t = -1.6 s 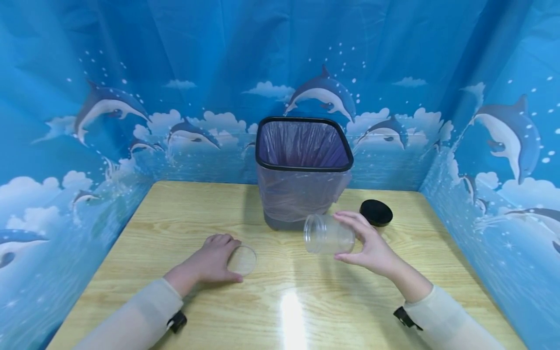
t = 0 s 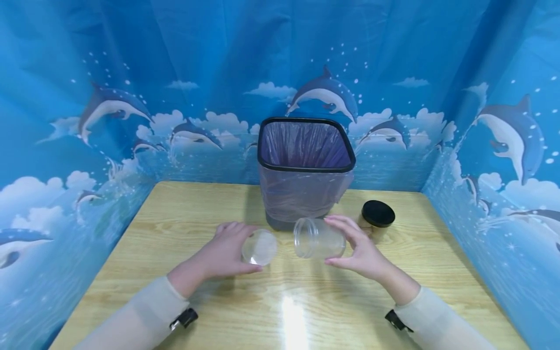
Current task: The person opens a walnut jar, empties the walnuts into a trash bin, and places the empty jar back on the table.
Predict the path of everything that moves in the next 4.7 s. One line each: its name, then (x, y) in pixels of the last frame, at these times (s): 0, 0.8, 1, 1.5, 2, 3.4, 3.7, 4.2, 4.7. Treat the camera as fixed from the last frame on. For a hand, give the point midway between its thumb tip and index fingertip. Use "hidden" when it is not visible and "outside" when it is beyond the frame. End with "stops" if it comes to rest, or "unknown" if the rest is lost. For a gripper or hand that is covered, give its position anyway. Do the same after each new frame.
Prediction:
clear plastic lid: (259, 248) (267, 245) (269, 245) (273, 242) (275, 239) (291, 234) (292, 233) stops
left hand: (260, 248) (267, 244) (269, 244) (273, 240) (277, 237) (293, 232) (297, 232) (300, 234) (301, 233)

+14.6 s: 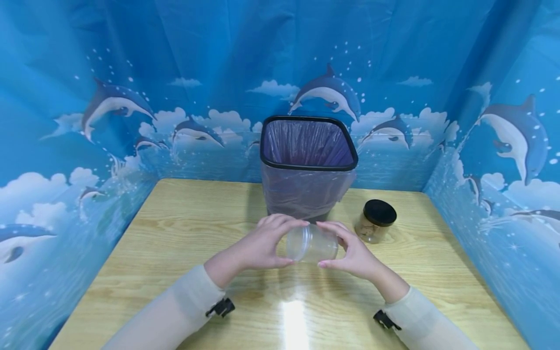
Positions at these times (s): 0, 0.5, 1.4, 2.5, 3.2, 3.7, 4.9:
left hand: (299, 244) (301, 233) (302, 239) (301, 241) (300, 241) (299, 241) (292, 243)

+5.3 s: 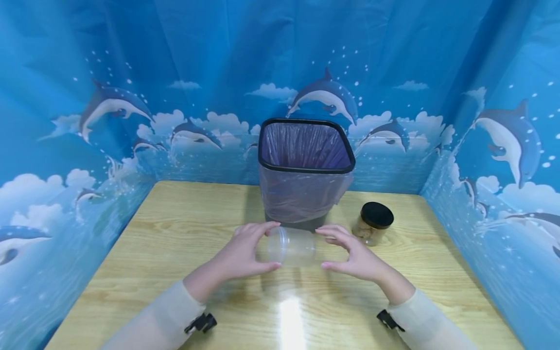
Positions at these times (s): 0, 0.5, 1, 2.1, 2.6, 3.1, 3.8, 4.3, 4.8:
empty clear plastic jar: (293, 247) (277, 241) (266, 236) (245, 231) (240, 229) (234, 229) (232, 224) (232, 221) (232, 219)
clear plastic lid: (277, 246) (261, 240) (250, 236) (230, 231) (226, 226) (228, 221) (230, 215) (231, 212) (232, 210)
left hand: (279, 244) (263, 239) (252, 235) (233, 228) (230, 223) (232, 218) (235, 213) stops
right hand: (319, 248) (328, 246) (340, 243) (376, 232) (386, 228) (390, 225) (393, 222) (395, 216) (395, 215)

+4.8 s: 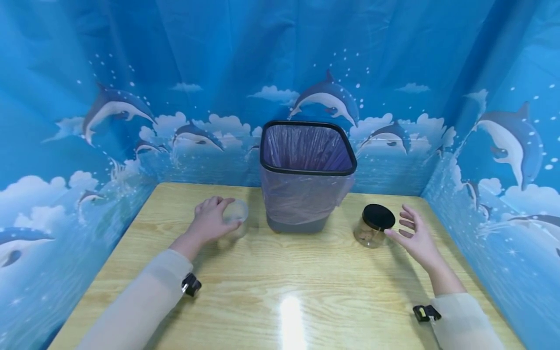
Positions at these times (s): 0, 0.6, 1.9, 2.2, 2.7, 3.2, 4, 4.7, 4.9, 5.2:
left hand: (236, 210) (237, 213) (250, 226) (250, 226) (251, 227) (250, 227) (255, 231) (262, 235) (264, 235) (268, 235)
right hand: (397, 217) (393, 218) (381, 225) (379, 225) (379, 225) (377, 225) (377, 228) (374, 230) stops

